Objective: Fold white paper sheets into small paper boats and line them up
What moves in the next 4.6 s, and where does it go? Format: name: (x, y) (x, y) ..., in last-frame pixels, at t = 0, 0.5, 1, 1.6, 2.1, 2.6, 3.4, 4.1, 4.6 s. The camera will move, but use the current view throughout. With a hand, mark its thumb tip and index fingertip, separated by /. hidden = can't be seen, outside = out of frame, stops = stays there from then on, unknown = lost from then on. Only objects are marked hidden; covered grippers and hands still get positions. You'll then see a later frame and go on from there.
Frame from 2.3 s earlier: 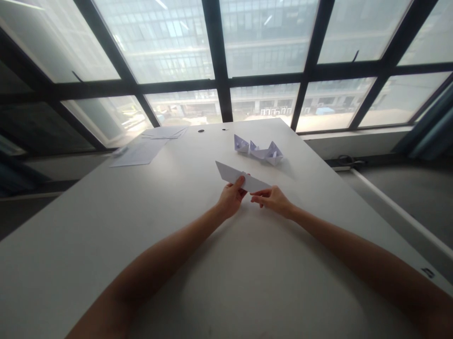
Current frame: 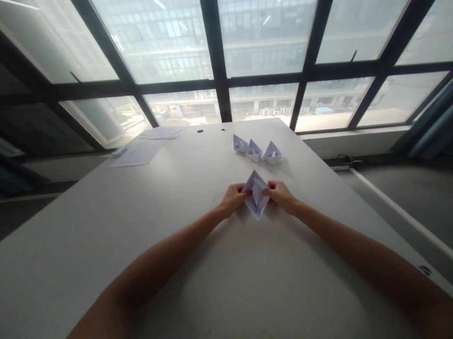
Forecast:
white paper boat: (256, 194) (258, 192) (259, 189) (283, 169) (298, 155) (292, 153) stops
white paper boat: (241, 144) (241, 144) (241, 144) (241, 144) (237, 144) (238, 153) stops
left hand: (255, 193)/(254, 193) (254, 196)/(256, 193) (251, 193)/(255, 185) (238, 156)/(238, 152) (235, 151)/(236, 150) (231, 161)/(232, 162) (222, 171)/(216, 160) (254, 198)/(255, 186) (253, 197)/(255, 187)
right hand: (264, 193)/(267, 192) (264, 193)/(261, 184) (265, 190)/(260, 183) (282, 174)/(281, 171) (298, 162)/(300, 160) (294, 154)/(297, 153) (316, 159)/(309, 159) (258, 191)/(256, 183) (260, 191)/(257, 184)

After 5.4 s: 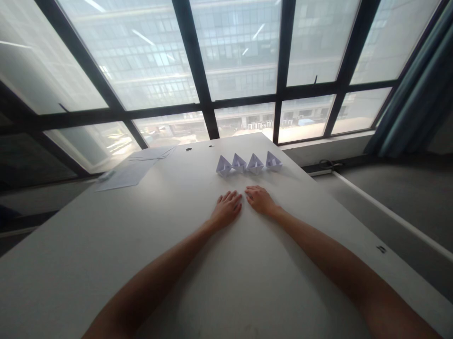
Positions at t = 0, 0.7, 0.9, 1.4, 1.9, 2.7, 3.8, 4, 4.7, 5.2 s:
white paper boat: (224, 166) (224, 166) (224, 166) (224, 166) (223, 166) (247, 198) (241, 204) (240, 201) (240, 206) (242, 205)
left hand: (240, 204)/(242, 195) (240, 205)/(242, 196) (234, 197)/(232, 184) (225, 181)/(212, 166) (221, 175)/(220, 173) (245, 204)/(249, 206) (231, 193)/(231, 188) (235, 198)/(236, 190) stops
right hand: (248, 197)/(244, 192) (250, 199)/(245, 193) (250, 199)/(245, 193) (250, 199)/(245, 193) (250, 199)/(245, 194) (250, 185)/(251, 192) (250, 187)/(252, 195) (249, 189)/(251, 194) (247, 189)/(250, 193) (258, 186)/(257, 189)

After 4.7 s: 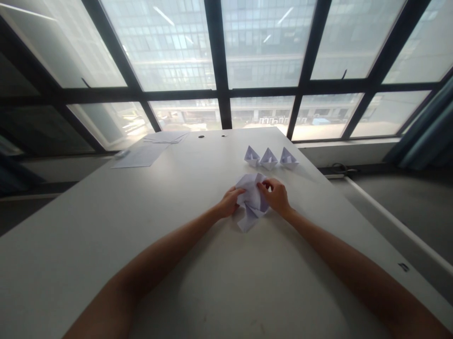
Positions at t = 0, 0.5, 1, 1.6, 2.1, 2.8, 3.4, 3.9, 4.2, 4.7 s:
white paper boat: (251, 200) (253, 198) (255, 188) (251, 182) (247, 175) (232, 200) (228, 202) (226, 204) (230, 202) (225, 209)
left hand: (246, 190)/(248, 186) (245, 188)/(247, 183) (237, 181)/(238, 178) (236, 179)/(236, 176) (228, 175)/(227, 171) (219, 185)/(212, 168) (235, 200)/(230, 190) (210, 194)/(206, 185) (207, 187)/(205, 178) (191, 216)/(194, 207)
right hand: (260, 183)/(262, 187) (271, 182)/(270, 185) (284, 174)/(282, 180) (272, 181)/(275, 176) (282, 177)/(280, 171) (261, 192)/(256, 191) (245, 211)/(242, 203) (254, 213)/(254, 202) (260, 200)/(262, 186) (252, 186)/(246, 183)

